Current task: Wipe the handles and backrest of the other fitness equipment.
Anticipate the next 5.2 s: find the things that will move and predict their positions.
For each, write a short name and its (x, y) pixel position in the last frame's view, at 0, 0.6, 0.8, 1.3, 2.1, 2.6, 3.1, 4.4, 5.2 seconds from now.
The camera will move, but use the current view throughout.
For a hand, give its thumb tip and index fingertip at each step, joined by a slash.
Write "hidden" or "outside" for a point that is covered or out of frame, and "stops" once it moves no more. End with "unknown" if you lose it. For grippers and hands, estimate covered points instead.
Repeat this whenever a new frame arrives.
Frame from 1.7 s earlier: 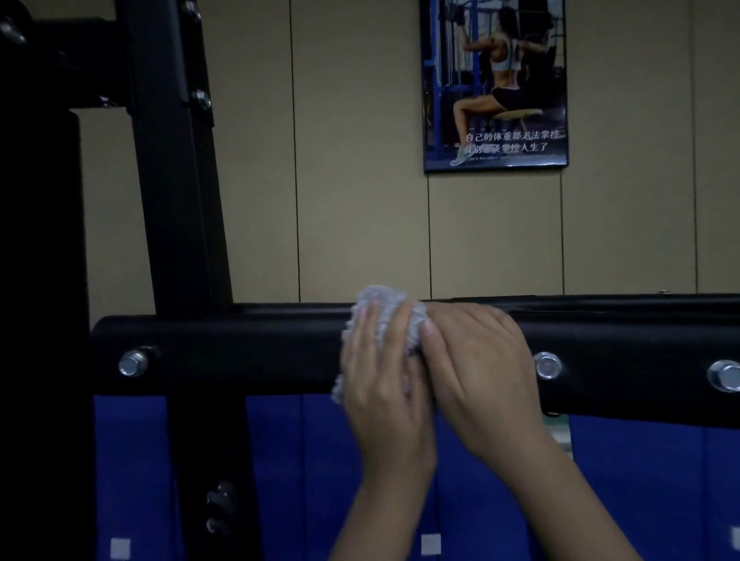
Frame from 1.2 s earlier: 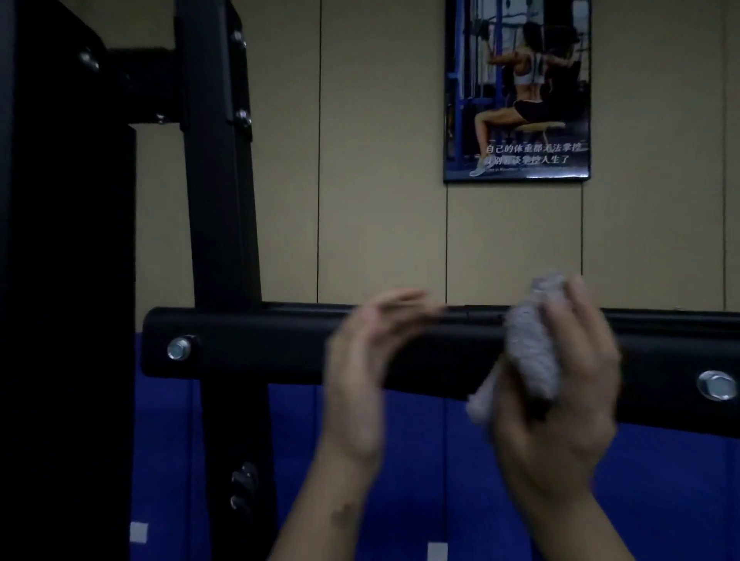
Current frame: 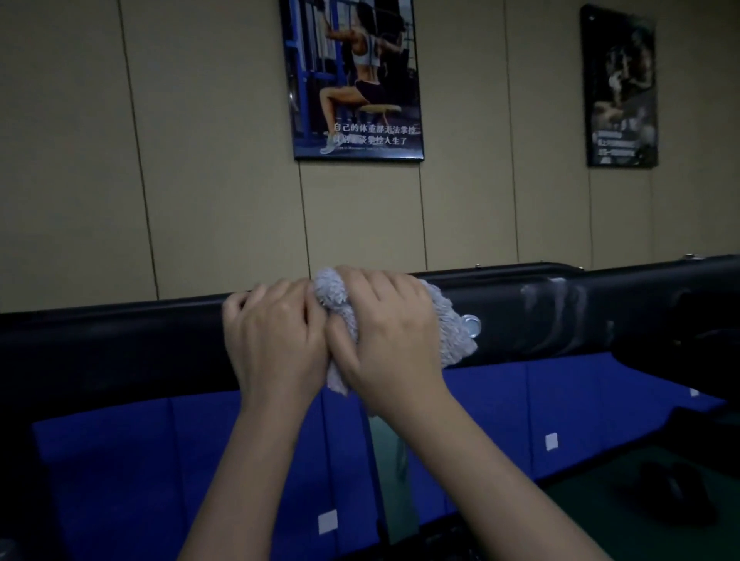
light gray towel: (387, 324) (633, 312) (525, 315) (627, 311) outside outside outside outside outside
left hand: (307, 283)/(319, 313) (339, 285)/(327, 301) (333, 285)/(323, 300) (327, 291)/(321, 308) (637, 268)/(617, 281) (634, 258)/(613, 298) (633, 264)/(611, 299) outside outside
right hand: (336, 303)/(339, 275) (648, 283)/(631, 264) (491, 287)/(483, 267) (632, 290)/(623, 258) (652, 320)/(700, 311) outside outside outside outside

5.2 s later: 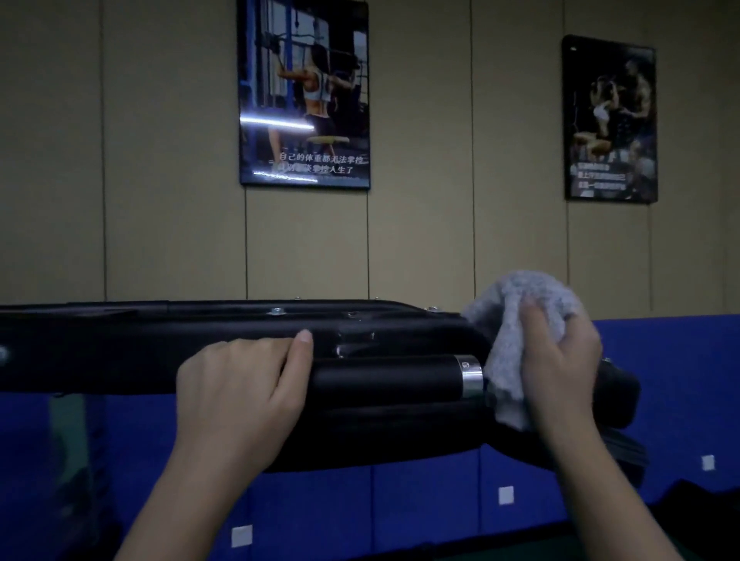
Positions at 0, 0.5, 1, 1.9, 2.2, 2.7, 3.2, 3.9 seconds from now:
light gray towel: (523, 338) (330, 323) (422, 326) (598, 378) (612, 386) (565, 391) (542, 408) (583, 403)
left hand: (298, 335)/(291, 395) (290, 333)/(287, 382) (393, 331)/(379, 384) (468, 338)/(424, 367) (470, 344)/(464, 387) (468, 341)/(472, 388) (491, 354)/(469, 389) (389, 351)/(380, 337)
right hand: (520, 293)/(513, 297) (277, 367)/(261, 306) (393, 353)/(369, 317) (568, 372)/(558, 337) (603, 376)/(606, 344) (535, 402)/(504, 376) (508, 391)/(492, 385) (570, 351)/(554, 358)

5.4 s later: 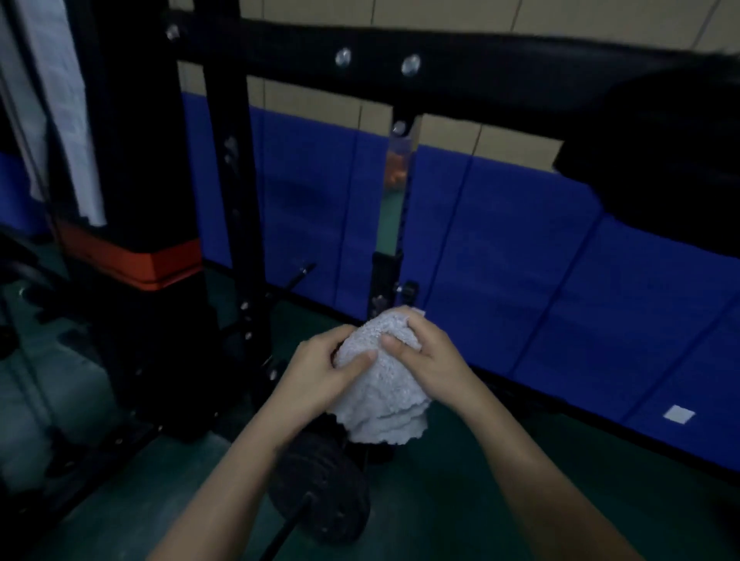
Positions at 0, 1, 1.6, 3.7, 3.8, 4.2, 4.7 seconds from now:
light gray towel: (382, 379) (208, 256) (203, 159) hidden (226, 294) (235, 312) (244, 314)
left hand: (376, 349)/(380, 345) (208, 244)/(203, 251) (226, 149)/(200, 128) unknown
right hand: (377, 335)/(371, 330) (258, 228)/(252, 225) (212, 110)/(227, 110) unknown

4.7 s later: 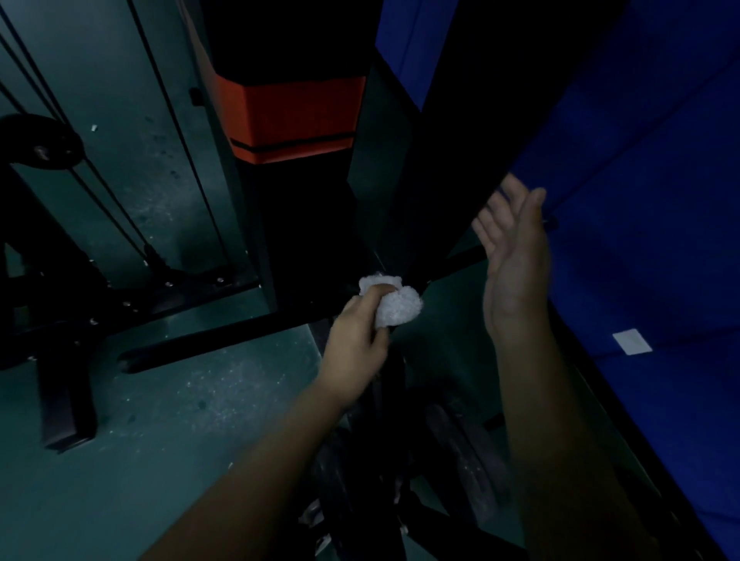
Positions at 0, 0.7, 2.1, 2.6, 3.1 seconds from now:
light gray towel: (391, 302) (355, 340) outside outside outside
left hand: (383, 323)/(395, 290) (364, 355)/(370, 330) unknown
right hand: (537, 194)/(497, 173) (489, 290)/(454, 272) outside unknown

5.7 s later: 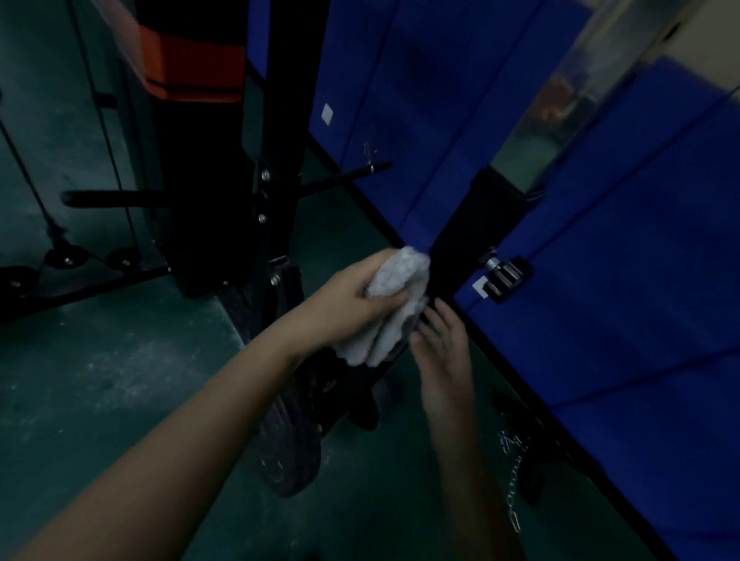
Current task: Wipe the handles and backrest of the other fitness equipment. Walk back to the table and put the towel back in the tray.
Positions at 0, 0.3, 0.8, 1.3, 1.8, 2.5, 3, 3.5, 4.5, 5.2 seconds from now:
light gray towel: (387, 307) (265, 383) outside hidden hidden hidden hidden hidden hidden hidden
left hand: (409, 291)/(424, 254) (277, 381)/(312, 356) unknown
right hand: (410, 327)/(434, 296) (266, 406)/(283, 337) outside unknown

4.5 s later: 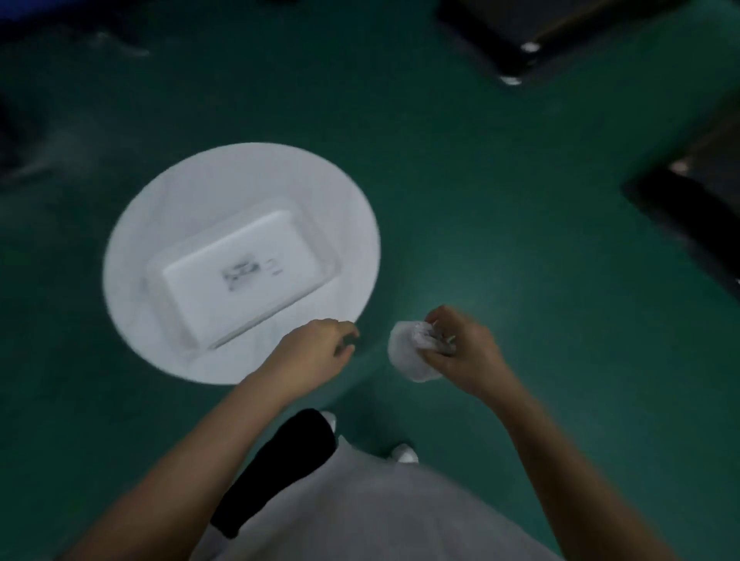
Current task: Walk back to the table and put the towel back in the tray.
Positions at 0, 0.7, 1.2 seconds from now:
light gray towel: (416, 349) (196, 269) (150, 265)
left hand: (352, 339)/(361, 327) (194, 279)/(182, 276) (138, 281)/(125, 281)
right hand: (423, 348)/(425, 326) (210, 240)/(193, 238) (180, 261)/(183, 248)

